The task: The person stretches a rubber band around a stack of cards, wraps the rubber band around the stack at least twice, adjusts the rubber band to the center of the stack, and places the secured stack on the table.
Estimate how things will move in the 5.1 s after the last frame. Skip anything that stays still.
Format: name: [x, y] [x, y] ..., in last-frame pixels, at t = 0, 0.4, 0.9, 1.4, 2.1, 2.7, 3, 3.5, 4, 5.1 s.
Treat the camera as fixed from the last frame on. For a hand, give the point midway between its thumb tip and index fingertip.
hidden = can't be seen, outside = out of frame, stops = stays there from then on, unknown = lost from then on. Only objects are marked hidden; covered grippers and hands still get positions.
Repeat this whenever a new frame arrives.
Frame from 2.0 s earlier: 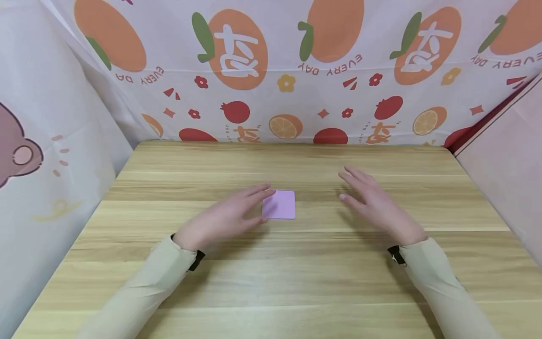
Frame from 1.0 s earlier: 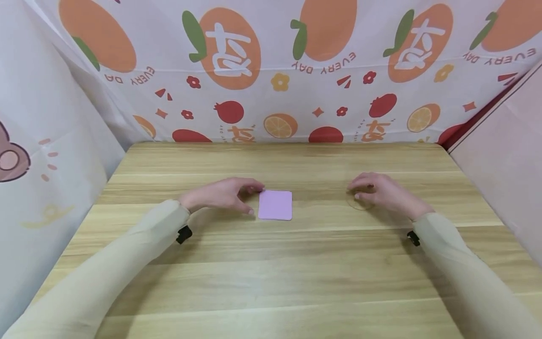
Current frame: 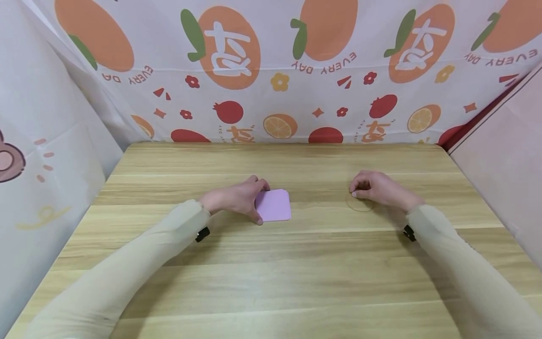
stack of lilac cards: [274, 205] [274, 206] [276, 207] [276, 205] [274, 205] [267, 201] [266, 201] [262, 201] [263, 197] [270, 185]
thin tan rubber band: [360, 202] [359, 202] [359, 201] [359, 202] [359, 202] [358, 203] [359, 203] [357, 204] [356, 192] [332, 183]
left hand: [251, 207] [252, 207] [254, 207] [254, 206] [252, 214] [248, 193] [246, 194] [243, 191] [242, 188] [248, 176]
right hand: [338, 194] [338, 194] [338, 194] [340, 194] [340, 195] [342, 194] [341, 195] [342, 191] [337, 185] [315, 174]

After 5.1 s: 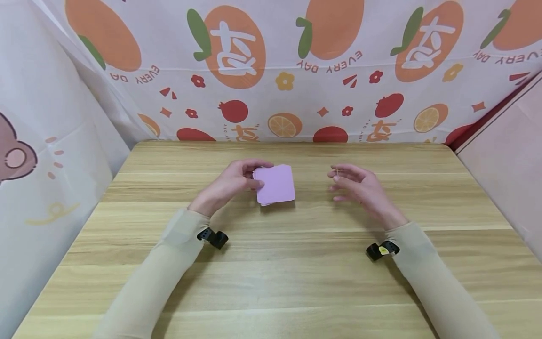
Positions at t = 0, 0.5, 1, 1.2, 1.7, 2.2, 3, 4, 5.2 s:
stack of lilac cards: [274, 185] [280, 185] [289, 187] [290, 189] [295, 189] [297, 190] [296, 181] [280, 168] [282, 171]
thin tan rubber band: [337, 183] [325, 180] [308, 185] [305, 188] [307, 188] [309, 189] [307, 183] [296, 173] [298, 183]
left hand: [253, 175] [260, 176] [269, 177] [271, 180] [272, 183] [275, 188] [272, 181] [258, 171] [259, 173]
right hand: [320, 173] [308, 173] [291, 184] [288, 185] [290, 185] [293, 186] [289, 191] [283, 179] [291, 184]

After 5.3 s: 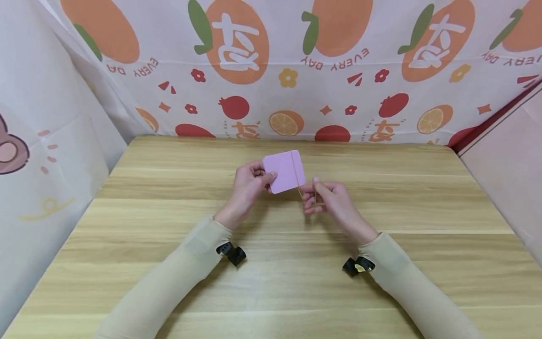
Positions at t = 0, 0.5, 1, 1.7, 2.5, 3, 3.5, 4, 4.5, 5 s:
stack of lilac cards: [284, 171] [289, 173] [295, 185] [300, 190] [293, 188] [290, 192] [292, 196] [295, 202] [296, 197] [297, 191]
thin tan rubber band: [300, 184] [305, 184] [319, 191] [317, 199] [309, 190] [303, 194] [306, 198] [306, 206] [307, 200] [309, 191]
left hand: [260, 172] [266, 174] [268, 186] [274, 192] [268, 187] [267, 191] [269, 196] [270, 199] [269, 196] [274, 190]
right hand: [292, 184] [295, 185] [296, 180] [294, 182] [305, 174] [301, 178] [303, 177] [310, 171] [307, 172] [302, 176]

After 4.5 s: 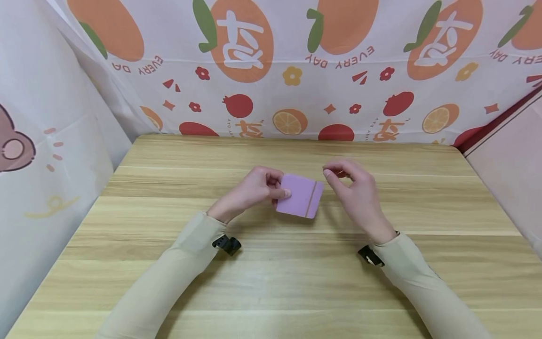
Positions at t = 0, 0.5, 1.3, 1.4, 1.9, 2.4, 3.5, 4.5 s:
stack of lilac cards: [300, 196] [301, 189] [305, 192] [305, 192] [305, 192] [306, 193] [296, 167] [302, 169]
thin tan rubber band: [311, 199] [313, 189] [317, 193] [317, 193] [316, 193] [317, 194] [306, 167] [310, 169]
left hand: [272, 195] [277, 188] [282, 188] [281, 186] [279, 185] [280, 185] [268, 163] [272, 171]
right hand: [311, 171] [306, 174] [306, 175] [307, 176] [306, 176] [306, 172] [298, 187] [294, 190]

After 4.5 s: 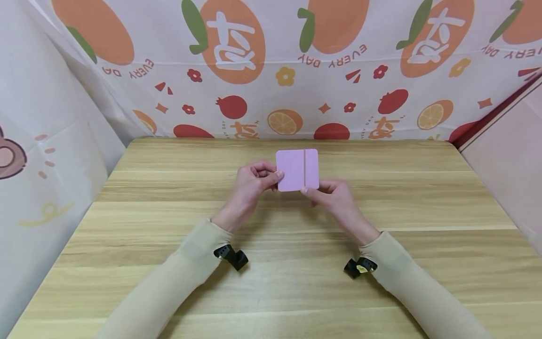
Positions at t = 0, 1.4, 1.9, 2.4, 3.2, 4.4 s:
stack of lilac cards: [297, 169] [309, 190] [312, 198] [306, 186] [295, 170] [301, 179]
thin tan rubber band: [305, 169] [316, 191] [318, 199] [312, 186] [301, 170] [305, 179]
left hand: [267, 172] [279, 191] [284, 199] [276, 187] [266, 174] [270, 181]
right hand: [290, 191] [308, 172] [303, 178] [306, 170] [291, 190] [298, 177]

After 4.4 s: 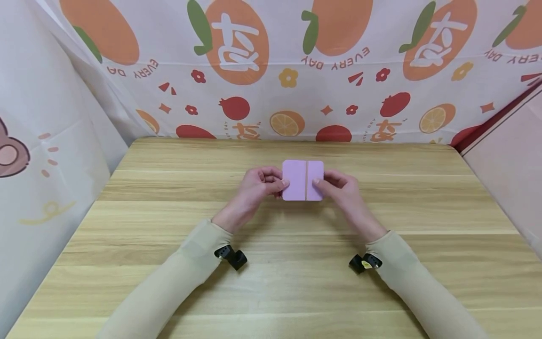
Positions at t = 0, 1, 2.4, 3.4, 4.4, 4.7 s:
stack of lilac cards: [303, 180] [311, 197] [298, 174] stops
thin tan rubber band: [307, 180] [315, 197] [300, 174] stops
left hand: [272, 182] [282, 198] [268, 177] stops
right hand: [300, 178] [305, 178] [290, 193] [288, 194] [287, 197] [286, 199]

